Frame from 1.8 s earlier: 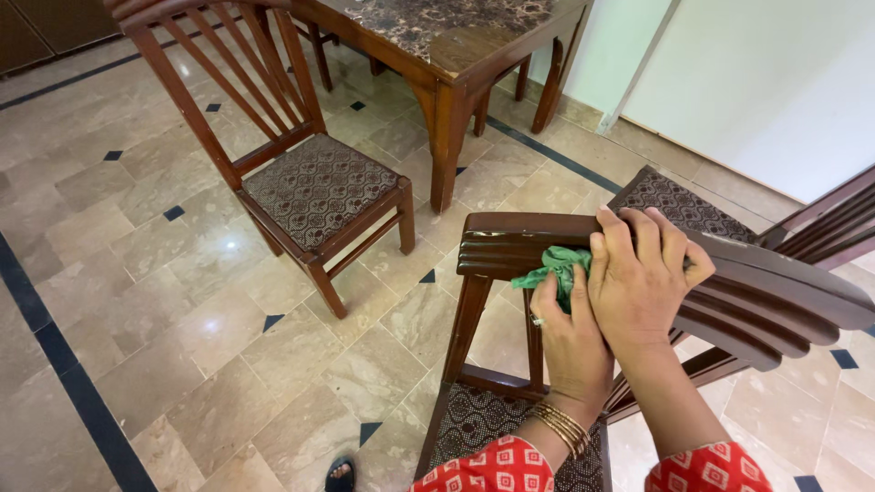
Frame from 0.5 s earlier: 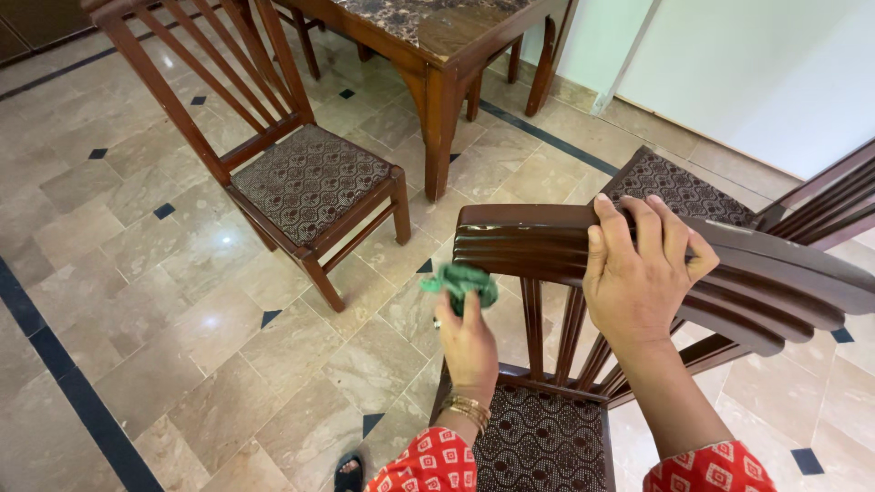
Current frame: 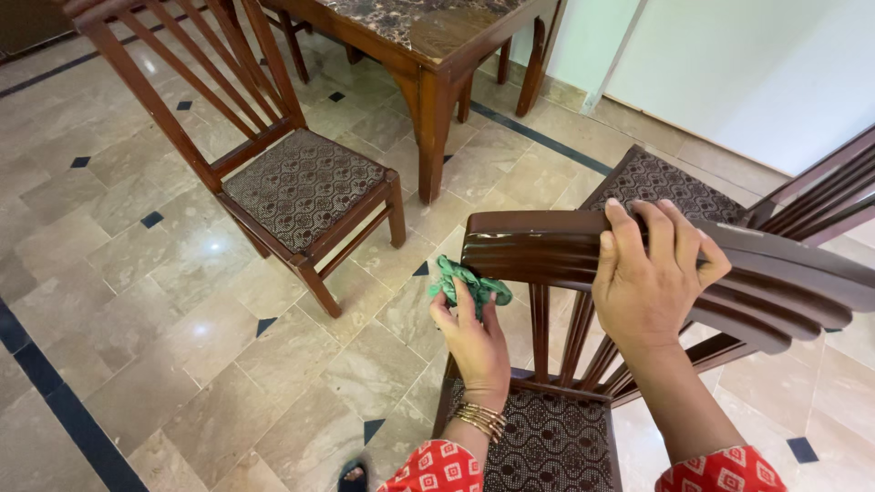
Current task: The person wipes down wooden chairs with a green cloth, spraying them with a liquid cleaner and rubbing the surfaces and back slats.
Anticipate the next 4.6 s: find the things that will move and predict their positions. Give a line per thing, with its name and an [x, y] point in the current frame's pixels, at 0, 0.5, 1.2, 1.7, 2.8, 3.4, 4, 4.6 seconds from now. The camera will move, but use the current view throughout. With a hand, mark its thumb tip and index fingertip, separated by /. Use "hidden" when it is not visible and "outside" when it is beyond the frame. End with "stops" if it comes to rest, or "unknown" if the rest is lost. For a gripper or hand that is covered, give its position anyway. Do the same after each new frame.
green cloth: [469, 286] [450, 334] [558, 345] [530, 332] [577, 296] [578, 302] [566, 345] [567, 327]
left hand: [490, 301]/[461, 276] [458, 348]/[441, 329] [523, 336]/[531, 313] [527, 264]/[555, 213] [542, 261]/[544, 205] [550, 264]/[544, 214] [552, 270]/[544, 216] [556, 269]/[545, 215]
right hand: [607, 226]/[614, 209] [610, 245]/[616, 216] [559, 352]/[568, 338] [526, 334]/[532, 330] [566, 299]/[580, 298] [598, 302]/[621, 305] [550, 335]/[586, 337] [554, 323]/[591, 321]

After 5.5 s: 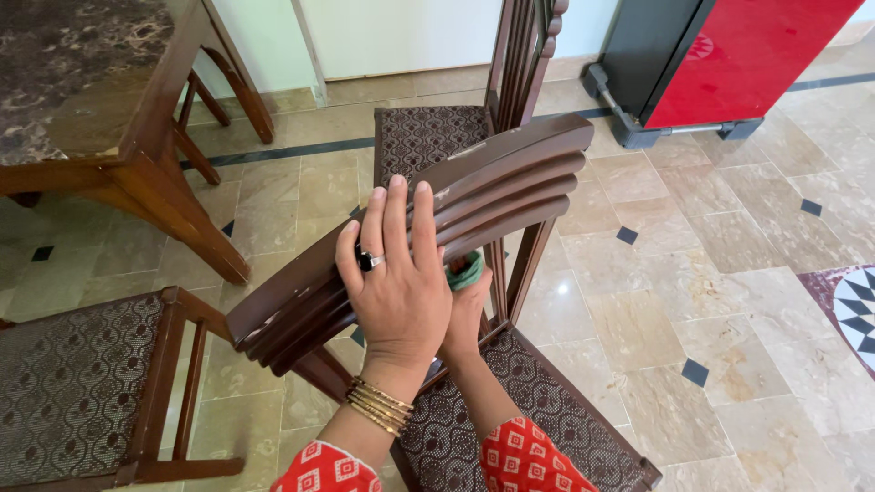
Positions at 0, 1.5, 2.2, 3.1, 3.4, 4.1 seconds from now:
green cloth: [465, 271] [509, 228] [508, 275] [504, 304] [561, 256] [536, 268]
left hand: [438, 246]/[418, 186] [502, 224]/[490, 163] [501, 205]/[515, 164] [504, 203]/[520, 171] [524, 201]/[539, 163] [555, 173]/[564, 156]
right hand: [429, 273]/[463, 258] [476, 242]/[493, 211] [487, 268]/[501, 257] [497, 315]/[504, 292] [545, 260]/[561, 240] [514, 262]/[525, 256]

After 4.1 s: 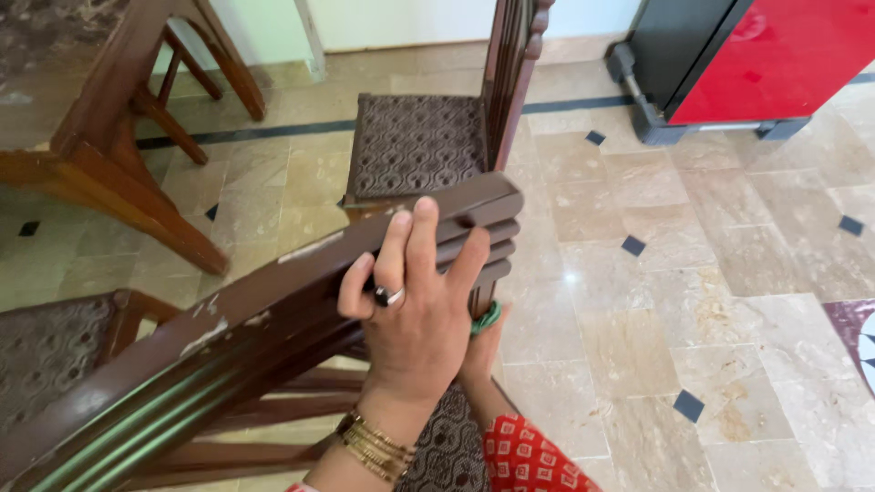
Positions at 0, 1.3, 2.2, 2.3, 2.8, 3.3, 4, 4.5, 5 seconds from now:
green cloth: [484, 318] hidden [485, 363] [479, 359] [470, 348] [466, 339] [450, 377] [439, 379] [434, 383]
left hand: [459, 259]/[471, 239] [473, 327]/[486, 283] [444, 438]/[455, 392] [446, 444]/[450, 395] [433, 443]/[433, 400] [421, 436]/[422, 390] [404, 423]/[375, 373] [403, 427]/[379, 381] [387, 432]/[365, 385]
right hand: [458, 310]/[474, 303] [456, 323]/[461, 297] [483, 369]/[491, 349] [467, 364]/[475, 350] [467, 353]/[477, 339] [458, 349]/[463, 338] [455, 378]/[462, 368] [442, 379]/[446, 370] [434, 379]/[435, 372]

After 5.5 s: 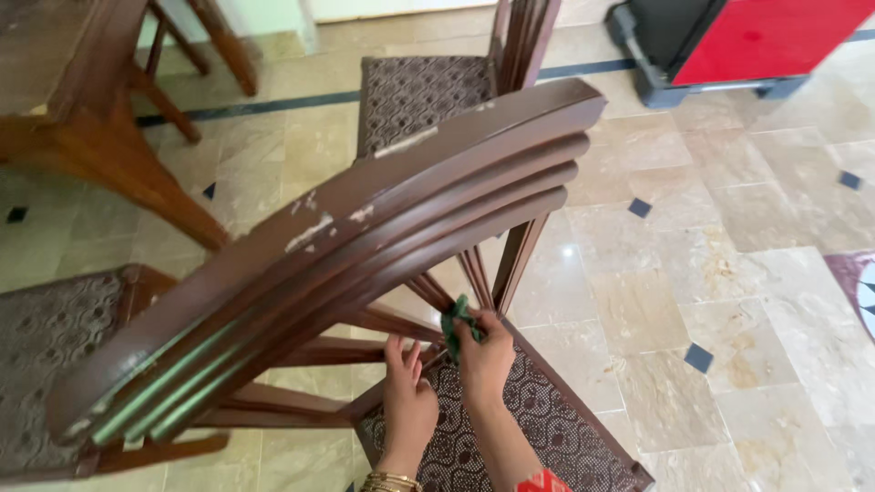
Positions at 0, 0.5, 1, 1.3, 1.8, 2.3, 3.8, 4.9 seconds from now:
green cloth: [459, 325] [387, 322] [454, 349] [467, 343] [461, 347] [458, 358] [455, 355] [416, 382]
left hand: [420, 389]/[400, 327] [327, 346]/[355, 301] [383, 373]/[394, 330] [392, 375]/[421, 357] [386, 365]/[406, 345] [381, 361]/[410, 348] [381, 354]/[414, 345] [345, 368]/[380, 335]
right hand: [458, 321]/[463, 317] [380, 316]/[391, 303] [452, 344]/[455, 348] [465, 344]/[472, 346] [461, 343]/[463, 346] [455, 363]/[460, 355] [452, 355]/[461, 349] [411, 384]/[422, 364]

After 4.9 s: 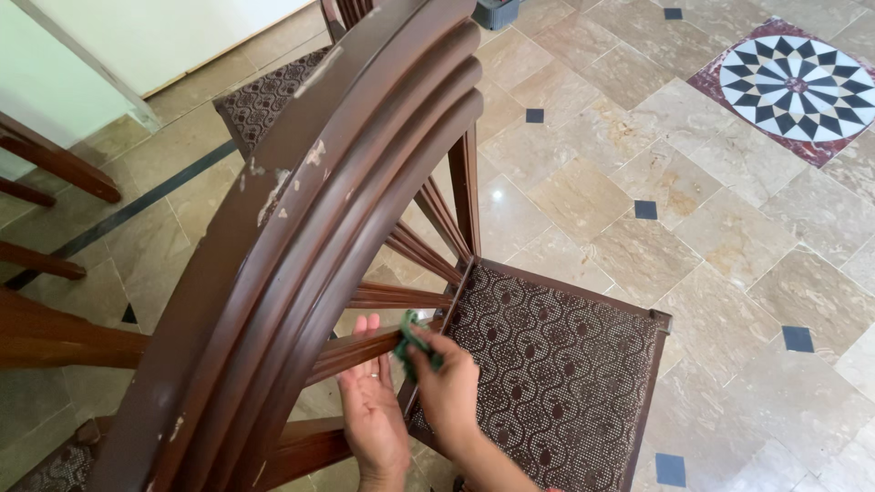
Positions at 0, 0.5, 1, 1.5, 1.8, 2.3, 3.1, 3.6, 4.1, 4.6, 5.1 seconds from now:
green cloth: [416, 346] [381, 343] [445, 331] [439, 338] [423, 347] [427, 344] [453, 305] [454, 304] [448, 313] [465, 278] [457, 278]
left hand: [339, 367]/[359, 321] [330, 368]/[361, 326] [379, 346]/[392, 319] [391, 346]/[411, 323] [416, 362]/[426, 354] [408, 345]/[423, 328] [393, 327]/[420, 304] [404, 323]/[426, 307] [395, 316]/[422, 306] [378, 305]/[412, 287] [396, 309]/[424, 293]
right hand: [412, 350]/[413, 328] [389, 371]/[384, 357] [442, 331]/[448, 325] [441, 323]/[440, 324] [430, 331]/[427, 334] [435, 327]/[428, 327] [456, 309]/[457, 299] [459, 310]/[459, 299] [451, 316]/[453, 310] [469, 281]/[468, 274] [457, 282]/[460, 274]

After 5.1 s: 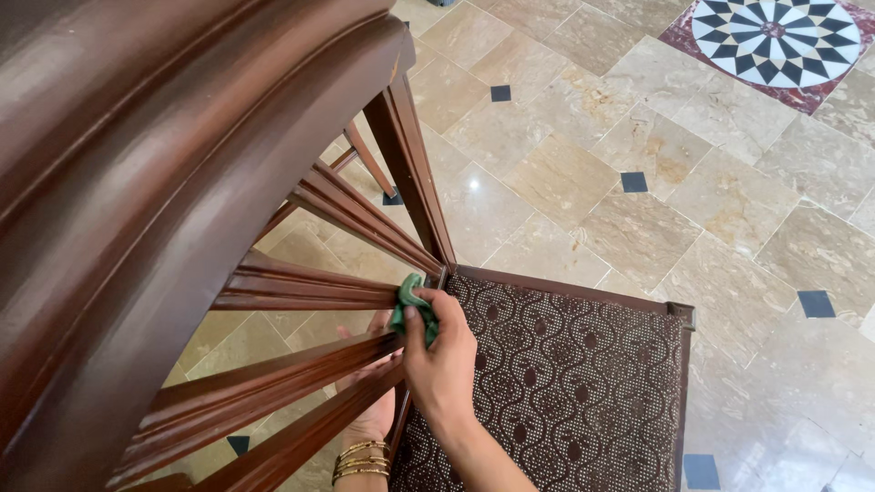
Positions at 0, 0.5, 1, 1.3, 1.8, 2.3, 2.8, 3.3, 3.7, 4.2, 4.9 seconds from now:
green cloth: [412, 306] [419, 298] [398, 321] [430, 292] [452, 265] [433, 266] [392, 229] [412, 226] [388, 167] [396, 196] [460, 247]
left hand: [348, 339]/[383, 314] [366, 349]/[387, 328] [431, 385]/[428, 366] [426, 388]/[423, 371] [411, 427]/[419, 414] [423, 416]/[421, 403] [428, 426]/[423, 411] [424, 428]/[422, 412] [433, 344]/[378, 307] [379, 248]/[322, 253] [368, 264]/[325, 248]
right hand: [411, 312]/[415, 300] [419, 303]/[421, 291] [401, 334]/[401, 313] [435, 288]/[437, 270] [450, 274]/[459, 247] [426, 278]/[433, 254] [360, 218]/[407, 180] [388, 220]/[427, 198] [380, 163]/[414, 166] [388, 198]/[419, 168] [427, 231]/[465, 229]

